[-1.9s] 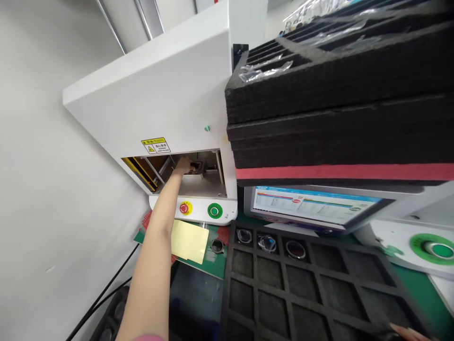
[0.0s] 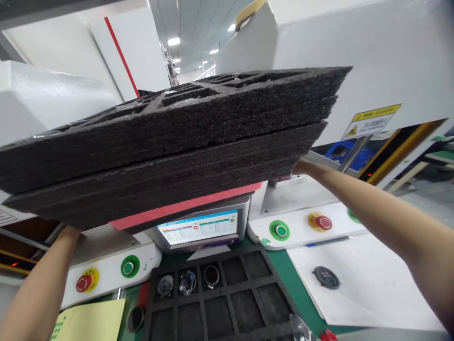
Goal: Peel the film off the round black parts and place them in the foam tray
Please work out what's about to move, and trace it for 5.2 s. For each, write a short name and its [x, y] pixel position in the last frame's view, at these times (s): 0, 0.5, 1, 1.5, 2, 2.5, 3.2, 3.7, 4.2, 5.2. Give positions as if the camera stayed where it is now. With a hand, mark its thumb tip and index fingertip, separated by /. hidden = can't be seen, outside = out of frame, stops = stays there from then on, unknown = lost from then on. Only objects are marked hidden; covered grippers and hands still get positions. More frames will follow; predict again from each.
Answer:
round black watch case: [136, 318] [136, 318] [137, 325] outside outside hidden hidden hidden hidden outside

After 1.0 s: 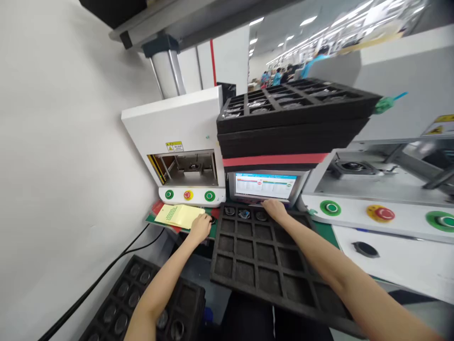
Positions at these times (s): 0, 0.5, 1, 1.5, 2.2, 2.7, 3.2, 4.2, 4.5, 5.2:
round black watch case: [212, 221] [228, 231] [258, 249] [288, 285] [309, 311] [309, 311] [304, 303] [272, 267] [274, 270] [283, 264]
clear plastic film: [327, 258] [327, 258] [327, 258] [327, 258] [327, 258] [327, 258] [327, 258] [328, 258] [326, 255] [287, 264]
left hand: [213, 226]/[212, 223] [222, 219]/[217, 215] [265, 238]/[268, 233] [305, 282]/[311, 269] [316, 303]/[325, 284] [318, 302]/[328, 286] [318, 299]/[324, 283] [292, 257]/[284, 263] [294, 260]/[282, 265] [290, 257]/[288, 250]
right hand: [258, 210]/[260, 204] [299, 262]/[314, 282] [318, 265]/[314, 271] [324, 288]/[325, 286] [327, 295]/[339, 305] [334, 297]/[343, 305] [333, 294]/[343, 298] [329, 242]/[332, 246] [331, 242]/[341, 245] [302, 263]/[313, 262]

